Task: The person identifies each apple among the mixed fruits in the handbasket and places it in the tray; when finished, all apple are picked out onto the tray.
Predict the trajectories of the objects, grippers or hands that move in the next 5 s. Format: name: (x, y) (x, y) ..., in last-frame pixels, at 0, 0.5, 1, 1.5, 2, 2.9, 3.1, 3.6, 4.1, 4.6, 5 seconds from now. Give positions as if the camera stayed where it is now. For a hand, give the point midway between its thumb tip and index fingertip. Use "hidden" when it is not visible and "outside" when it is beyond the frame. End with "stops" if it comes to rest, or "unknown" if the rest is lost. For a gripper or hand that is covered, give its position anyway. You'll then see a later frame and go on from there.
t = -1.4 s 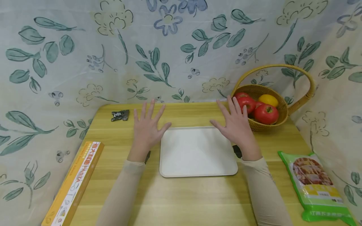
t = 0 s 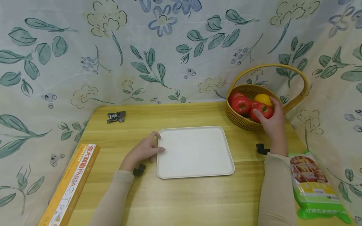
red apple: (262, 112) (262, 112) (262, 112) (262, 112) (262, 112) (257, 106) (245, 107) (200, 120) (175, 132) (170, 134) (172, 136)
right hand: (267, 102) (265, 104) (265, 105) (265, 106) (266, 107) (258, 102) (246, 102) (200, 118) (174, 132) (169, 134) (175, 126)

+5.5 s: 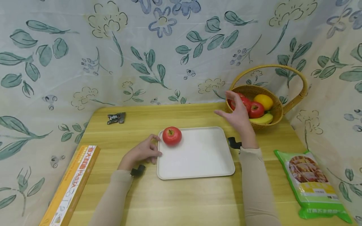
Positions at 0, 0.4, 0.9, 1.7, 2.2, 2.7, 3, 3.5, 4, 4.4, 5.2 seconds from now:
red apple: (243, 104) (243, 104) (243, 104) (241, 106) (241, 106) (241, 106) (242, 106) (243, 105) (246, 105) (243, 108) (213, 128)
right hand: (223, 101) (246, 100) (245, 102) (243, 103) (242, 102) (242, 102) (242, 102) (243, 101) (248, 100) (245, 104) (215, 124)

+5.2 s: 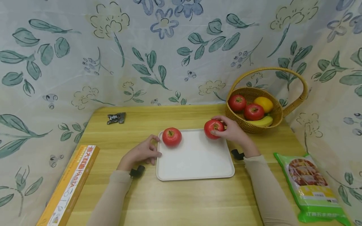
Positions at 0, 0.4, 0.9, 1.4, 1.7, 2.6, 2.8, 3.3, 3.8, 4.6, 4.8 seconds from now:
red apple: (214, 129) (210, 134) stops
right hand: (215, 126) (210, 130) (210, 130) (220, 123) (238, 111) (259, 102) (259, 104) (257, 106) stops

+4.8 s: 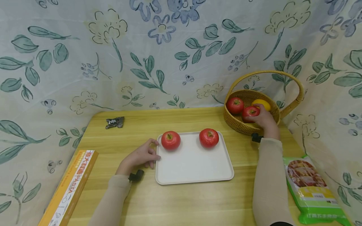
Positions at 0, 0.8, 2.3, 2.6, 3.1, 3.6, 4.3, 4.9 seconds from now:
red apple: (251, 114) (253, 112) (189, 136) (177, 155) (174, 166) stops
right hand: (255, 111) (255, 108) (189, 135) (177, 154) (174, 167) (175, 165) (226, 114) (249, 88)

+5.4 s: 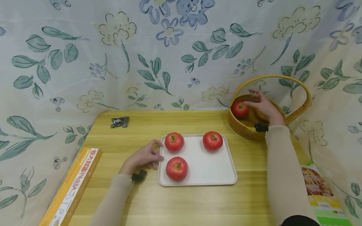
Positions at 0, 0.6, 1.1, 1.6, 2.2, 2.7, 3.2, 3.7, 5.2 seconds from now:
red apple: (240, 110) (240, 110) (240, 110) (240, 109) (240, 109) (241, 109) (244, 105) (239, 113) (210, 171)
right hand: (250, 95) (245, 102) (244, 102) (243, 104) (243, 106) (244, 105) (247, 100) (242, 110) (211, 168)

